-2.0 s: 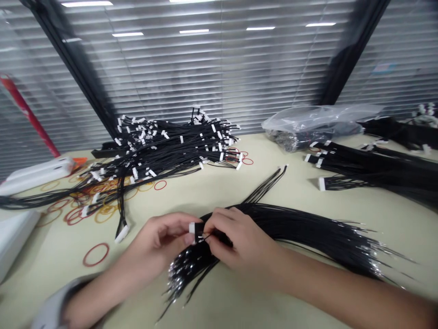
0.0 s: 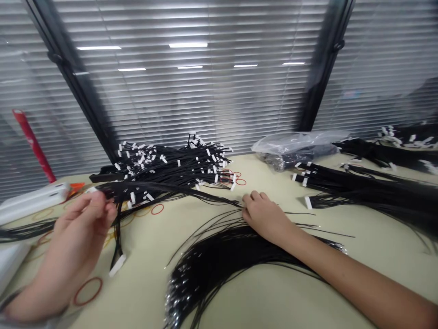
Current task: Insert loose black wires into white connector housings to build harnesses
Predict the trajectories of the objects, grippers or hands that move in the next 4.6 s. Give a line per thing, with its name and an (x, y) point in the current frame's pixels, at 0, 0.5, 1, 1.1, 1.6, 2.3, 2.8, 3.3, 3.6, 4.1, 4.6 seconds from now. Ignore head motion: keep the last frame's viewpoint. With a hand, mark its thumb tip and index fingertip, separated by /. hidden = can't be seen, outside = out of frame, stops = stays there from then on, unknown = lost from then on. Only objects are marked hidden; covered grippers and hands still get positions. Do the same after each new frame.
black wire harness with white connectors: (181, 190) (189, 197) (198, 206) (203, 198) (216, 221) (224, 231) (232, 225) (227, 222) (233, 223) (235, 226) (235, 226)
loose black wire with metal terminal: hidden hidden hidden hidden hidden (209, 273) (207, 253) (210, 243) (210, 242) (208, 248) (206, 253)
right hand: (246, 208)/(245, 205) (232, 216)/(231, 212) (237, 205)/(231, 196) (239, 201)/(238, 186) (203, 271)/(197, 267) (214, 267)/(216, 272) (212, 249)/(212, 255) (216, 240)/(215, 253) (215, 241)/(212, 247) (215, 248)/(216, 259) (213, 251)/(212, 261)

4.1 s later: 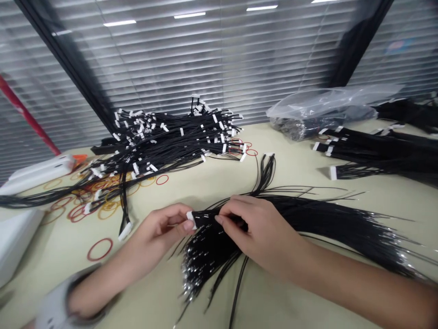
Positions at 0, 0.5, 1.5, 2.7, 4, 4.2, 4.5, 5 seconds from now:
loose black wire with metal terminal: (216, 217) (214, 222) (211, 229) (211, 231) (210, 226) hidden hidden hidden
left hand: (198, 223)/(195, 225) (198, 225)/(195, 231) (201, 231)/(203, 237) (202, 234)/(204, 241) (205, 230)/(207, 232) (201, 223)/(200, 230) (195, 215)/(193, 220) (195, 215)/(192, 222)
right hand: (223, 217)/(224, 227) (221, 220)/(220, 230) (218, 230)/(219, 238) (220, 235)/(220, 242) (218, 226)/(221, 234) (215, 235)/(215, 229) (219, 226)/(213, 225) outside/(220, 327)

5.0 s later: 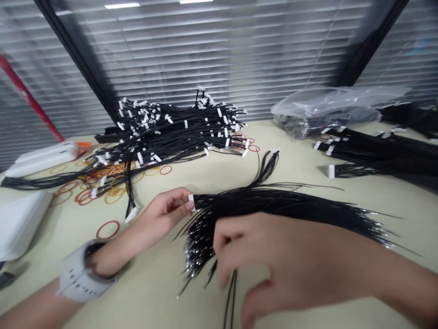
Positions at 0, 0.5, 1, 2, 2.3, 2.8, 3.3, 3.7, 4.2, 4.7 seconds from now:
black wire harness with white connectors: (243, 189) (239, 190) (244, 189) (250, 187) (250, 186) (250, 188) (249, 190) (250, 190) stops
loose black wire with metal terminal: hidden hidden (224, 221) (226, 209) (226, 215) stops
left hand: (197, 202)/(195, 208) (198, 203)/(195, 212) (200, 207)/(196, 214) (202, 209)/(206, 209) (208, 210)/(210, 210) (207, 209)/(207, 210) (207, 211)/(206, 212) (207, 213)/(208, 212) (207, 213)/(206, 213) (209, 213)/(210, 217)
right hand: (233, 311)/(219, 295) (225, 239)/(223, 242) (229, 215)/(230, 223) (235, 207)/(226, 213) (233, 210)/(232, 216) (233, 215)/(236, 224) (233, 212)/(234, 221) (235, 215)/(235, 221) (234, 214)/(233, 223) (232, 218)/(234, 225)

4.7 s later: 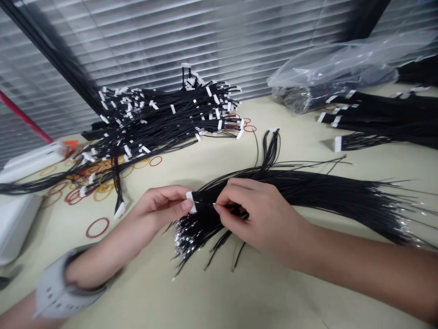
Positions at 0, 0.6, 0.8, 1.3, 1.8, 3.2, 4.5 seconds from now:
loose black wire with metal terminal: (213, 204) (211, 208) (208, 212) (207, 214) (205, 220) (209, 205) (212, 214)
left hand: (196, 203)/(198, 207) (197, 209)/(206, 201) (199, 211)/(209, 203) (201, 213)/(210, 210) (203, 223)/(213, 224) (197, 205)/(201, 207) (196, 204)/(201, 204)
right hand: (222, 206)/(225, 214) (218, 208)/(219, 215) (215, 211)/(216, 217) (215, 214)/(215, 220) (213, 219)/(214, 227) (227, 207)/(216, 213) (219, 206)/(222, 217)

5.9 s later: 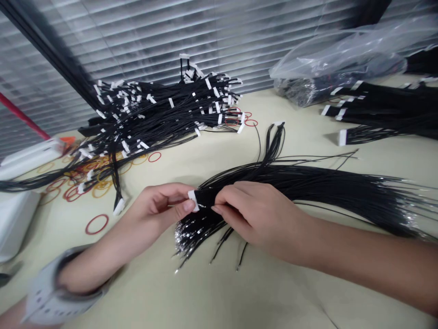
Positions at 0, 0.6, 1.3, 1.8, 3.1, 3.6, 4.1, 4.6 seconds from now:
left hand: (198, 205)/(206, 199) (198, 209)/(206, 208) (198, 206)/(203, 207) (199, 207)/(204, 208) (196, 201)/(200, 197) (194, 198)/(193, 202) (200, 204)/(202, 202) (200, 205)/(204, 204)
right hand: (218, 206)/(222, 210) (223, 209)/(223, 216) (226, 203)/(217, 207) (229, 207)/(219, 211) (258, 211)/(252, 222) (232, 196)/(229, 201) (224, 194)/(228, 201) (225, 199)/(229, 208)

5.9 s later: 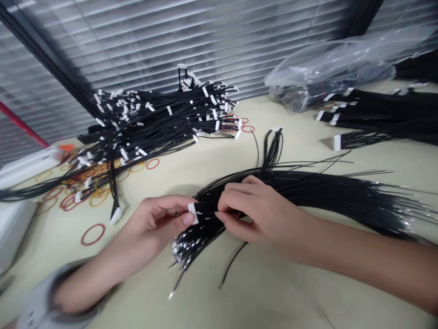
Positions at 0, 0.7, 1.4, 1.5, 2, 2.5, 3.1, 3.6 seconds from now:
black wire harness with white connectors: (246, 175) (247, 176) (247, 178) (247, 176) (247, 177) (234, 170) (251, 165) hidden
loose black wire with metal terminal: (215, 213) (214, 214) (213, 221) (212, 219) (209, 223) hidden hidden hidden
left hand: (197, 218)/(205, 207) (197, 221)/(206, 213) (198, 221)/(205, 220) (199, 221)/(207, 220) (194, 224)/(202, 213) (182, 195)/(186, 197) (216, 179)/(198, 132) (274, 204)/(255, 162)
right hand: (222, 212)/(228, 221) (224, 214)/(228, 222) (222, 220)/(228, 228) (221, 220)/(227, 228) (219, 217)/(223, 229) (216, 223)/(207, 230) (228, 170)/(226, 172) unknown

